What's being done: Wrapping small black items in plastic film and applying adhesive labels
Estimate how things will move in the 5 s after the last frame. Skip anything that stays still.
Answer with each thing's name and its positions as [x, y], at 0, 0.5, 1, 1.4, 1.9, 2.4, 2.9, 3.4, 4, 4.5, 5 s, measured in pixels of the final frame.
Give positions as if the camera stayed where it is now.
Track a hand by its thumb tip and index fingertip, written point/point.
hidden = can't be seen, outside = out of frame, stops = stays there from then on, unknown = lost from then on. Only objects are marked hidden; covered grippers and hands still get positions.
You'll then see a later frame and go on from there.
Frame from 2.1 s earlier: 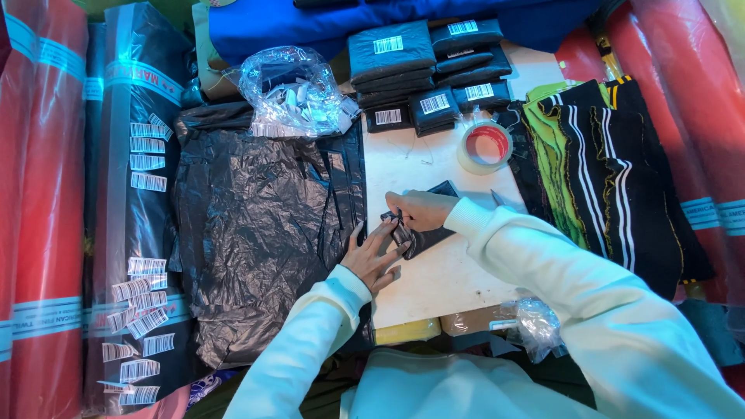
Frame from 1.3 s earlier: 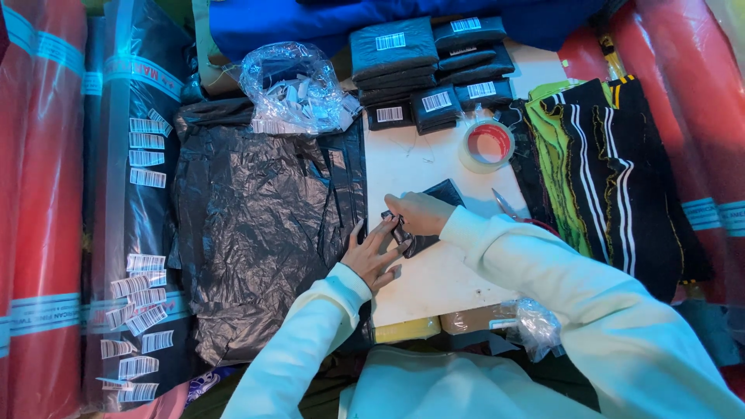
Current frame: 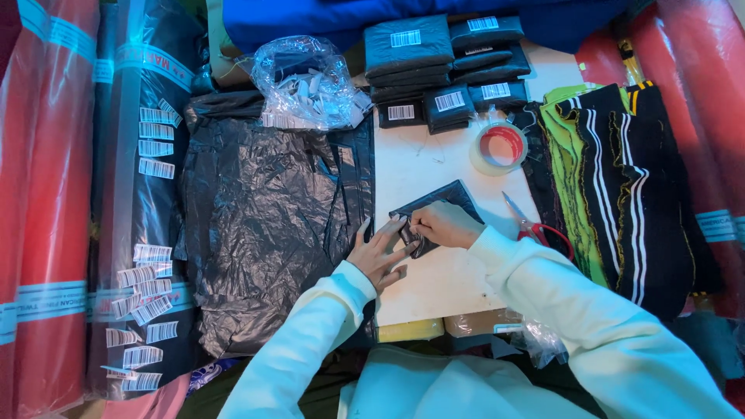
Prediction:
black plastic-wrapped packet: [435, 219] [433, 218] [433, 220] [437, 221] [436, 220] [448, 221] [445, 237] [445, 242] stops
left hand: [405, 264]/[415, 247] [403, 265]/[416, 247] [403, 265]/[414, 249] [404, 266]/[414, 248] [394, 241]/[384, 213] [403, 245]/[420, 229] [439, 247]/[431, 212] [427, 276]/[415, 218] [443, 246]/[435, 214] [424, 236]/[395, 208] [165, 255]/[177, 259]
right hand: [415, 225]/[416, 232] [415, 221]/[416, 222] [420, 227]/[422, 233] [416, 222]/[416, 227] [470, 188]/[468, 183] [478, 230]/[471, 215] [436, 241]/[427, 214] [444, 273]/[457, 206] [438, 251]/[433, 214] [439, 278]/[435, 216] [439, 274]/[436, 214]

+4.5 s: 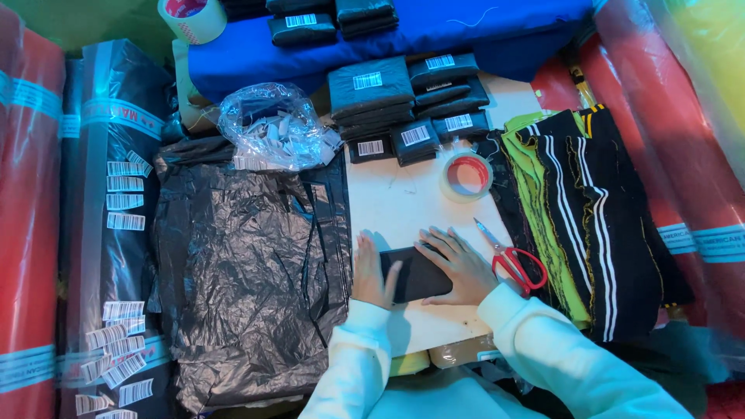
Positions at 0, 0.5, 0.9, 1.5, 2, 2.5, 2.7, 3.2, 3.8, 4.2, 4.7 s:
white barcode label: [123, 311] [123, 311] [124, 309] [263, 239] [377, 244] [412, 264] stops
left hand: [402, 264]/[372, 239] [138, 306]/[153, 306] [137, 303]/[143, 294] [274, 251]/[280, 246] [347, 263]/[387, 253] [370, 268]/[414, 272] [380, 264]/[415, 272] [378, 269]/[372, 245] [377, 276]/[368, 246] [377, 276]/[368, 247] [390, 260]/[360, 238]
right hand: [419, 306]/[411, 245] [419, 302]/[411, 243] [417, 302]/[410, 243] [420, 305]/[413, 245] [437, 242]/[434, 242] [411, 249]/[411, 244] [426, 253]/[431, 253] [446, 267]/[436, 268] [437, 269]/[438, 285] stops

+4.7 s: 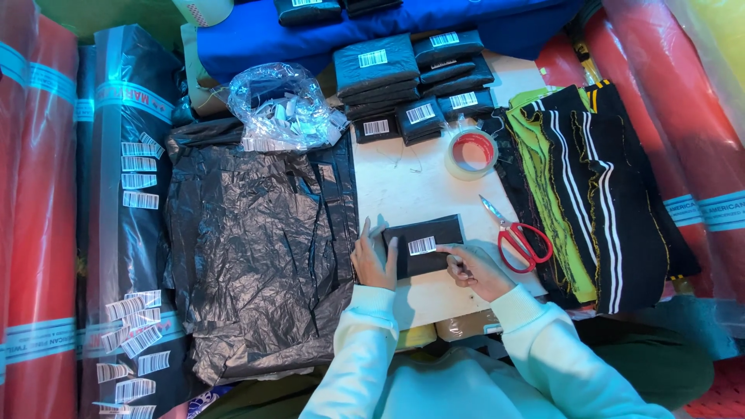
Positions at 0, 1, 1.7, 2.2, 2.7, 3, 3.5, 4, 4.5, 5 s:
black plastic-wrapped packet: [424, 246] [424, 246] [424, 246] [424, 246] [424, 246] [424, 246] [424, 246] [425, 246] [401, 83] [375, 56]
white barcode label: [421, 246] [421, 246] [421, 246] [421, 246] [421, 246] [421, 246] [421, 246] [422, 247] [398, 79] [373, 52]
left hand: [396, 239]/[367, 218] [415, 269]/[391, 228] [418, 269]/[391, 228] [405, 244]/[394, 217] [412, 242]/[398, 217] [405, 245]/[383, 221] [406, 247]/[390, 221] [409, 247]/[375, 224] [414, 247]/[380, 220] [414, 246]/[381, 219]
right hand: [444, 246]/[448, 261] [416, 272]/[419, 236] [429, 269]/[429, 239] [423, 266]/[428, 230] [416, 263]/[415, 233] [419, 263]/[422, 233] [432, 245]/[439, 217] [454, 248]/[469, 230] [434, 79]/[448, 63] [379, 57]/[391, 34]

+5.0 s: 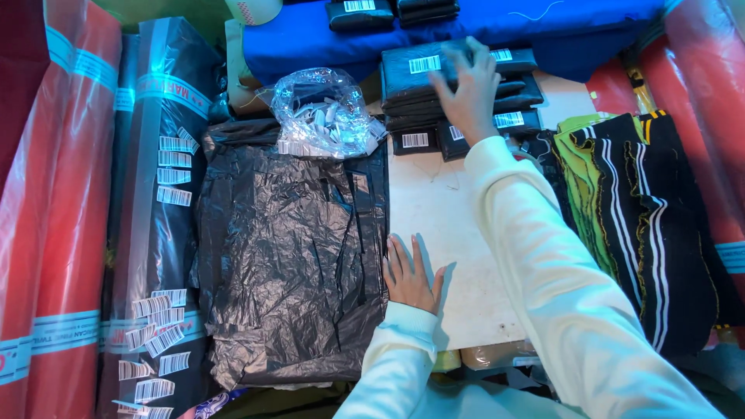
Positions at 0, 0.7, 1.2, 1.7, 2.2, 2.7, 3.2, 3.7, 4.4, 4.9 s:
black plastic film sheet: hidden hidden hidden hidden [315, 243] [317, 246] [314, 226] [418, 237] [419, 232] [425, 235]
left hand: [445, 267]/[413, 237] [445, 267]/[414, 237] [444, 267]/[413, 240] [440, 266]/[409, 240] [348, 259]/[312, 245] [324, 265]/[322, 257] [327, 243]/[322, 239] [438, 266]/[439, 246] [436, 265]/[429, 242] [437, 264]/[429, 241]
right hand: [428, 70]/[443, 48] [513, 92]/[510, 89] [505, 206]/[515, 197] [478, 202]/[492, 208] [450, 219]/[472, 230] [453, 217]/[473, 230] [455, 217]/[474, 230] [475, 206]/[482, 226] [478, 201]/[480, 218] [539, 203]/[532, 203]

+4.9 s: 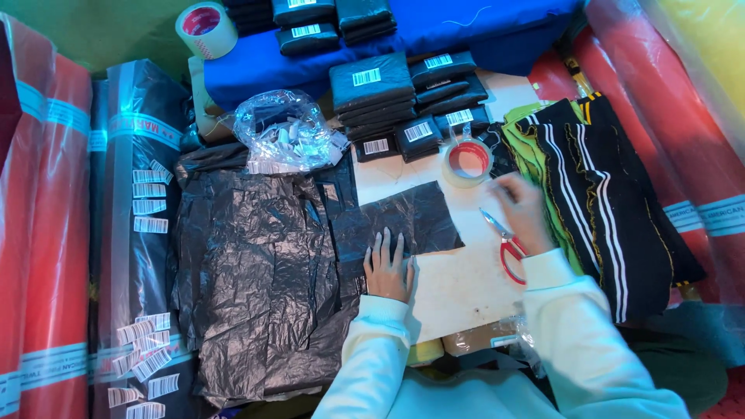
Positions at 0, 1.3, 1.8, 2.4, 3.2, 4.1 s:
black fabric strip with white stripes: [625, 212] [502, 267] [506, 262] [488, 245] [439, 249] [444, 249]
left hand: [411, 258]/[402, 237] [409, 247]/[404, 247] [389, 248]/[389, 262] [395, 252]/[398, 249] [395, 245]/[393, 253] [403, 250]/[407, 227]
right hand: [495, 187]/[489, 189] [541, 253]/[557, 229] [602, 251]/[618, 252] [519, 201]/[538, 205] [474, 244]/[474, 241] [464, 252]/[478, 218]

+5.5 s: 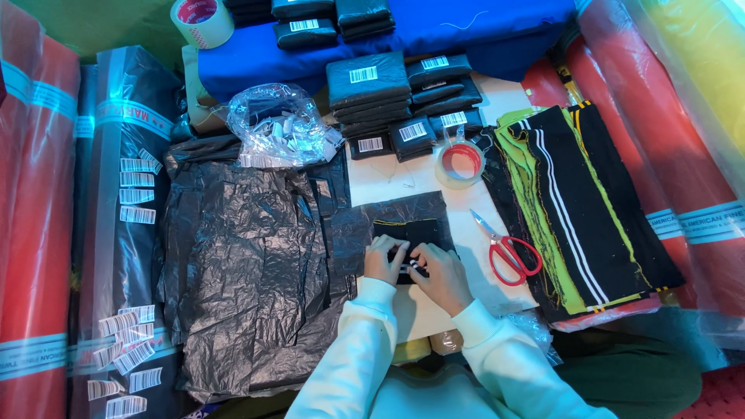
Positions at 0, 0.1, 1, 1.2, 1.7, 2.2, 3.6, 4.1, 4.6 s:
left hand: [406, 242]/[406, 244] [410, 247]/[404, 245] [413, 248]/[414, 231] [412, 248]/[414, 229] [413, 253]/[402, 243] [392, 249]/[386, 250] [407, 261]/[388, 228] [406, 261]/[389, 229] [386, 260]/[380, 244]
right hand: [409, 266]/[412, 259] [405, 265]/[413, 261] [413, 268]/[420, 234] [413, 274]/[424, 240] [427, 281]/[442, 262] [415, 271]/[417, 251] [412, 275]/[432, 248] [409, 265]/[424, 256] [414, 265]/[429, 247]

